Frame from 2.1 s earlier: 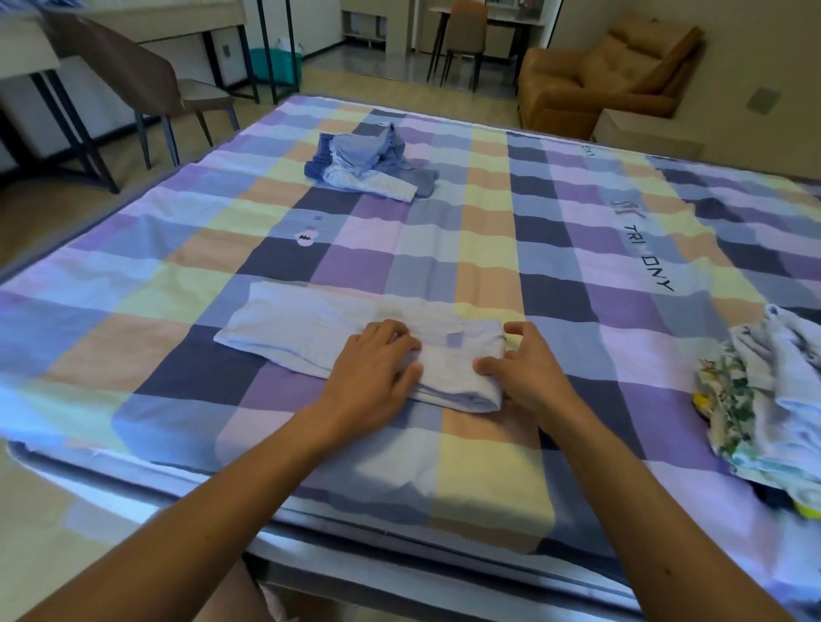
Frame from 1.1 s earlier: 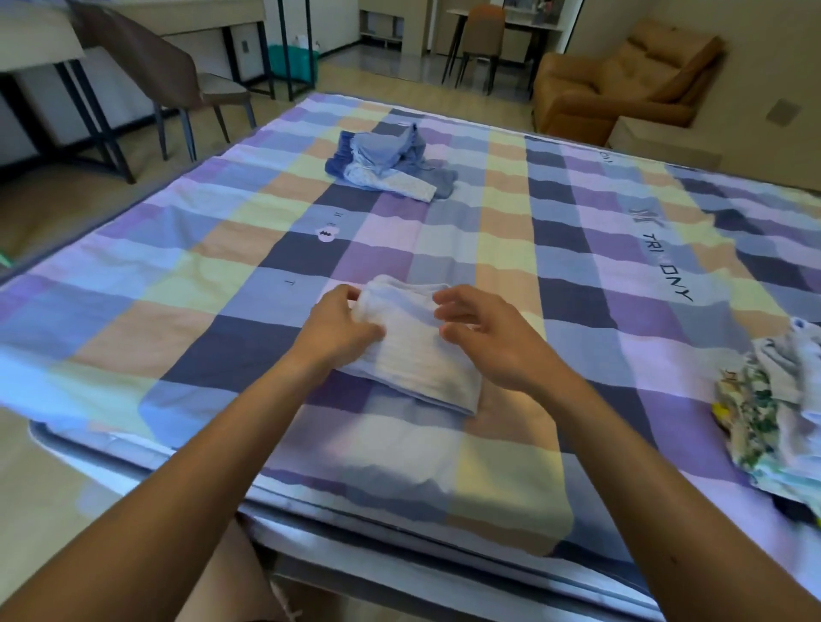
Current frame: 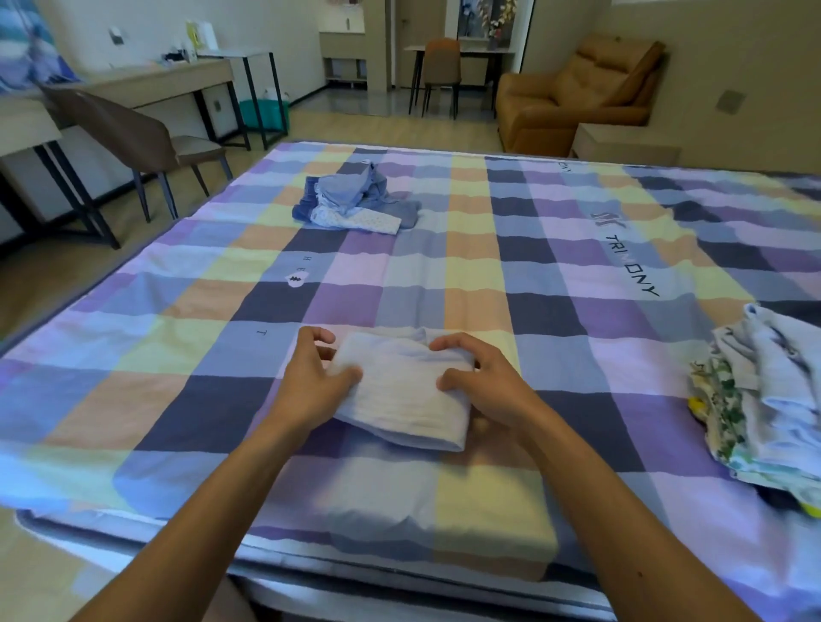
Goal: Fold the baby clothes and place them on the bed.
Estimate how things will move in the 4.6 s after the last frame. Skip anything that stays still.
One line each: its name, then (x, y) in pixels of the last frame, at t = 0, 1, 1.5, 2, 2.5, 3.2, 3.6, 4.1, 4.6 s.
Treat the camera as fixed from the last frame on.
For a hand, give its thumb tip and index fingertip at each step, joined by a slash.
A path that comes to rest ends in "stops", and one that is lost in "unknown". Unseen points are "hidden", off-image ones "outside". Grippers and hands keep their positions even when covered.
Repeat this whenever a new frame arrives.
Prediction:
white baby garment: (398, 389) outside outside outside stops
blue denim baby shorts: (355, 201) (355, 201) (355, 201) (355, 201) (355, 201) (427, 328) (457, 341) (476, 359) (491, 408)
left hand: (358, 365)/(335, 342) outside outside/(811, 316) (462, 256)/(444, 239) (333, 262)/(323, 252) (341, 292)/(362, 292) (449, 312)/(451, 292) (486, 328)/(412, 253) (463, 400)/(511, 357)
right hand: (441, 380)/(430, 351) outside outside (479, 263)/(488, 238) (356, 246)/(359, 234) (432, 363)/(427, 332) (461, 285)/(470, 247) (522, 344)/(536, 335) (539, 375)/(536, 311)

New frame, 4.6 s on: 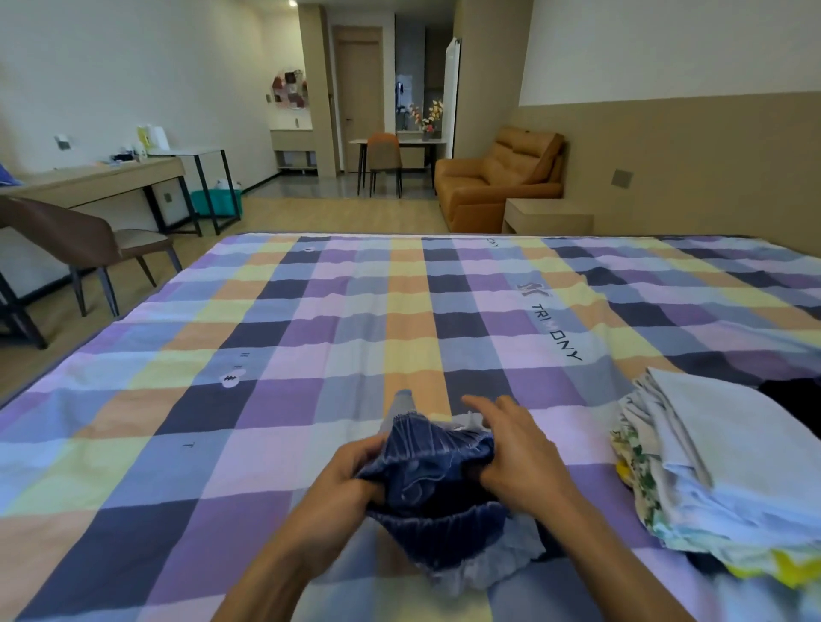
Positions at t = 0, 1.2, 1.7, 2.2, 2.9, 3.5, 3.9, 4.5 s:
blue denim baby shorts: (443, 494) (425, 460) (425, 415) (465, 473) (448, 359) (455, 497) (436, 508) (538, 420)
left hand: (390, 508)/(435, 454) (372, 428)/(411, 424) (371, 422)/(396, 417) (423, 454)/(423, 448) (361, 339)/(349, 331) (406, 534)/(406, 542) (386, 462)/(392, 425) (239, 433)/(249, 455)
right hand: (471, 463)/(461, 397) (476, 449)/(444, 412) (472, 407)/(459, 384) (472, 379)/(481, 391) (553, 302)/(519, 329) (558, 508)/(539, 514) (449, 464)/(458, 431) (578, 362)/(565, 369)

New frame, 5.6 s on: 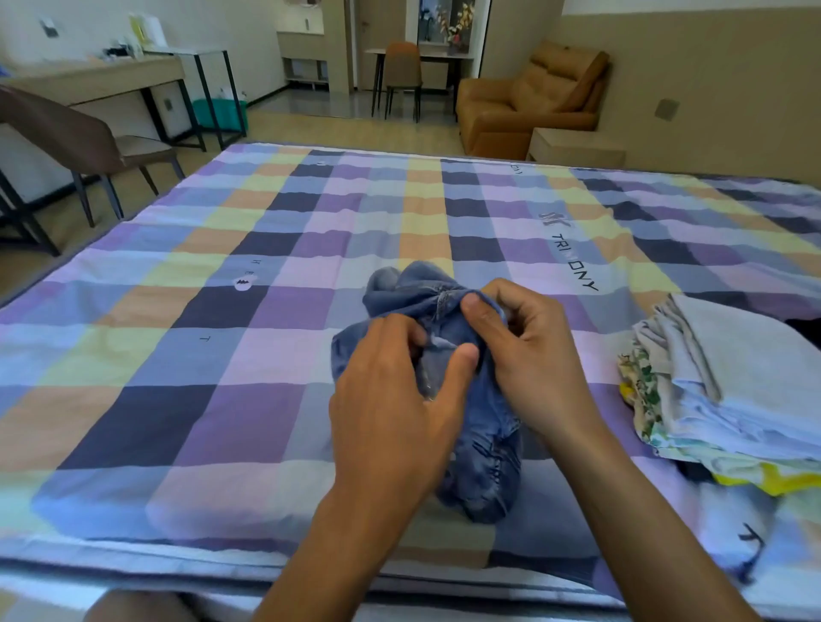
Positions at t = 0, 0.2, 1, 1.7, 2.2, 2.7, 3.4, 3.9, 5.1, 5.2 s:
blue denim baby shorts: (449, 385) (456, 394) (441, 348) (393, 315) (450, 368) (445, 374) (483, 358) (486, 363) (464, 279) (477, 260)
left hand: (470, 341)/(434, 349) (454, 361)/(434, 332) (386, 313)/(393, 270) (311, 224)/(331, 208) (456, 224)/(438, 224) (364, 252)/(363, 282) (407, 277)/(400, 302) (406, 441)/(427, 367) (437, 115)/(428, 117) (425, 187)/(426, 152)
right hand: (465, 292)/(483, 337) (481, 296)/(499, 339) (470, 212)/(471, 231) (464, 348)/(441, 287) (463, 284)/(454, 272) (486, 276)/(491, 289) (600, 208)/(596, 215) (461, 478)/(465, 398) (551, 202)/(561, 127) (540, 198)/(568, 126)

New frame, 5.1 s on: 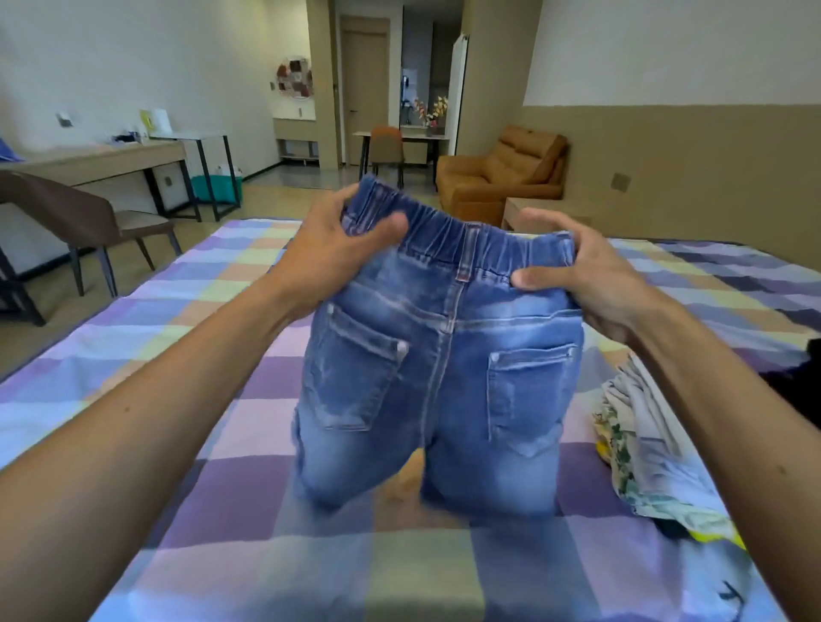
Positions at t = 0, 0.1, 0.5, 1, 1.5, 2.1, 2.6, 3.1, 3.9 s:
blue denim baby shorts: (440, 353) (451, 335) (452, 311) (414, 324) (428, 322) (416, 485) (412, 406) (409, 411) (406, 414)
left hand: (411, 223)/(404, 224) (403, 277)/(403, 249) (393, 229)/(388, 247) (410, 247)/(410, 221) (405, 273)/(407, 259) (393, 538)/(405, 453) (395, 388)/(385, 401) (411, 404)/(415, 372) (385, 399)/(374, 414)
right hand: (507, 290)/(515, 223) (501, 283)/(520, 223) (482, 225)/(500, 214) (420, 274)/(447, 208) (434, 257)/(437, 236) (449, 526)/(432, 439) (443, 395)/(461, 427) (420, 382)/(421, 348) (432, 392)/(469, 376)

